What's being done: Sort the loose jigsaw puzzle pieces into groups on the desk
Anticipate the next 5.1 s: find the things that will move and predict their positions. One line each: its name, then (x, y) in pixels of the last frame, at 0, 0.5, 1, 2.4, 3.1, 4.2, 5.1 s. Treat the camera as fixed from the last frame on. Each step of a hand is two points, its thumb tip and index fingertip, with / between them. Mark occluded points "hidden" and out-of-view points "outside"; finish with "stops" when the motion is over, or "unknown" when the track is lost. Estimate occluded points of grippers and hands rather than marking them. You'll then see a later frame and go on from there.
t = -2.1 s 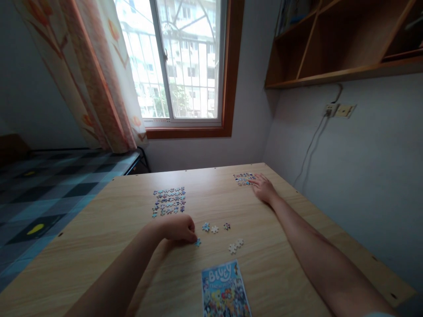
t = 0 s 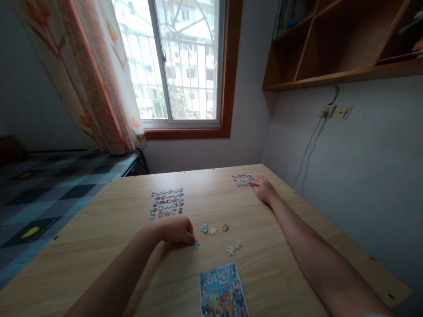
blue patterned puzzle piece: (204, 230) (204, 230) (204, 230) (225, 209) (263, 186) stops
right hand: (255, 185)/(250, 182) (256, 184)/(250, 181) (210, 219)/(206, 215) (226, 211)/(223, 210) (264, 186)/(263, 186) (262, 186)/(258, 184) (262, 185)/(262, 185)

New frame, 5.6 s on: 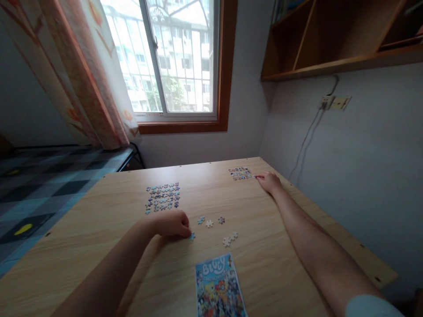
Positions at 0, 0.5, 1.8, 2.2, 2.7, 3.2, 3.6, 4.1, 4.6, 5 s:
bright blue puzzle piece: (192, 236) (192, 236) (192, 236) (192, 236) (192, 236) (195, 239) (212, 190) (238, 183) stops
right hand: (258, 178)/(256, 177) (257, 177)/(254, 175) (227, 189)/(225, 190) (213, 211)/(206, 215) (204, 235)/(200, 230) (199, 244)/(196, 237) (213, 194)/(214, 191) (239, 184)/(238, 182) (238, 183)/(237, 182) (238, 178)/(238, 179)

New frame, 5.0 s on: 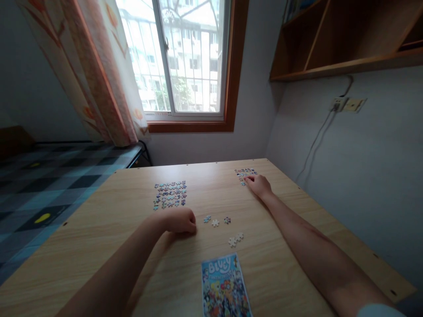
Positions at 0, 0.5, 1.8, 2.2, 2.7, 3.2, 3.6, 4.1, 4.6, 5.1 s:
pale blue patterned puzzle piece: (207, 219) (206, 219) (248, 195) (253, 188) (250, 183) stops
white-backed puzzle piece: (215, 223) (215, 223) (215, 223) (215, 223) (215, 223) (215, 223) (215, 223) (215, 223) (214, 222) (251, 180)
right hand: (245, 178)/(245, 179) (208, 218)/(206, 217) (249, 197)/(254, 199) (253, 188)/(254, 192) (250, 182)/(251, 186) (249, 181)/(253, 186) (249, 181)/(253, 186) (226, 196)/(231, 197) (215, 228)/(214, 222) (251, 182)/(251, 182)

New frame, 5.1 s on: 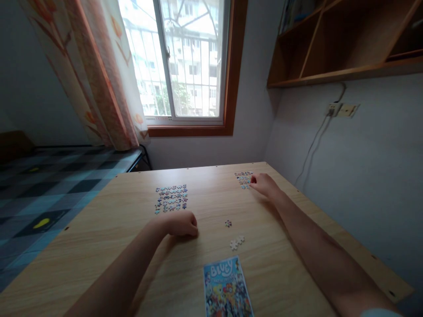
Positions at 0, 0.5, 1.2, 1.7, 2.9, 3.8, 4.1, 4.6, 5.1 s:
dark multicolored puzzle piece: (228, 223) (228, 223) (228, 223) (228, 223) (242, 206) (258, 186) stops
right hand: (251, 186)/(251, 185) (257, 187)/(256, 187) (254, 188)/(252, 187) (253, 187)/(251, 186) (245, 209)/(244, 208) (258, 187)/(262, 188) (257, 185)/(260, 187) (257, 182)/(260, 186) (242, 235)/(243, 226)

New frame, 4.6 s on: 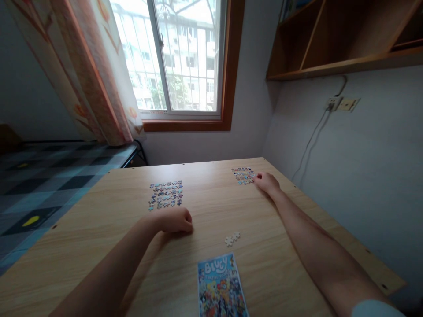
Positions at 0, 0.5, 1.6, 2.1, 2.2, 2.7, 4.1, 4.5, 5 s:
white-backed puzzle piece: (236, 236) (236, 236) (249, 184) (256, 182) (255, 181) (256, 180) hidden (256, 181) (256, 181)
white-backed puzzle piece: (229, 240) (229, 240) (229, 240) (229, 240) (229, 240) (229, 240) (233, 196) (264, 177) (261, 181)
right hand: (254, 178)/(257, 181) (237, 231)/(239, 222) (253, 189)/(251, 188) (257, 183)/(256, 182) (257, 183)/(256, 182) (258, 182)/(256, 180) (236, 202)/(236, 198) (265, 177)/(265, 177) (262, 182)/(261, 181)

